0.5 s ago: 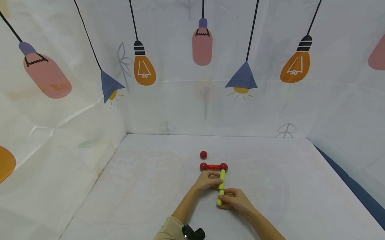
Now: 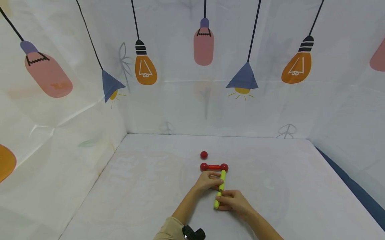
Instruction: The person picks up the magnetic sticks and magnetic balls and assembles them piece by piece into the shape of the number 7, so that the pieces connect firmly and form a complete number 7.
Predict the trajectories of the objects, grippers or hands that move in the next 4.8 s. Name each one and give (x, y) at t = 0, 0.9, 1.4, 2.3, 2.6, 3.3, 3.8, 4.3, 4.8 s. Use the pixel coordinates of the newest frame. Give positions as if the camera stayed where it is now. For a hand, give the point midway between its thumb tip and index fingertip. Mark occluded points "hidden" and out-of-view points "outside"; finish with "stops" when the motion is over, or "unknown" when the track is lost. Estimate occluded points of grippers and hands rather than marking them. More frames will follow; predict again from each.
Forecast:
yellow-green magnetic stick: (218, 201) (229, 195) (243, 184) (228, 199) (220, 204) (219, 200) stops
left hand: (223, 181) (223, 181) (223, 181) (223, 181) (223, 181) (224, 181) (223, 181) (224, 182) (205, 165)
right hand: (217, 200) (230, 193) (246, 187) (228, 198) (220, 204) (218, 199) (220, 198) stops

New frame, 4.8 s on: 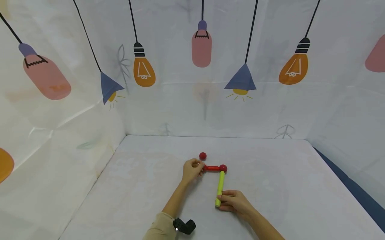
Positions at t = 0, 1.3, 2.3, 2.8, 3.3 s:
yellow-green magnetic stick: (219, 198) (218, 198) (218, 193) (217, 186) (217, 183)
red magnetic ball: (203, 156) (197, 158) (198, 177) (205, 187) (209, 193)
yellow-green magnetic stick: (221, 181) (221, 181) (221, 177) (220, 171) (220, 169)
red magnetic stick: (213, 168) (213, 168) (213, 164) (213, 159) (213, 158)
red magnetic ball: (204, 168) (204, 168) (204, 164) (203, 159) (203, 158)
red magnetic ball: (223, 169) (223, 169) (223, 165) (222, 160) (222, 158)
left hand: (204, 166) (198, 159) (199, 178) (207, 188) (212, 195)
right hand: (220, 199) (220, 199) (220, 193) (220, 186) (219, 183)

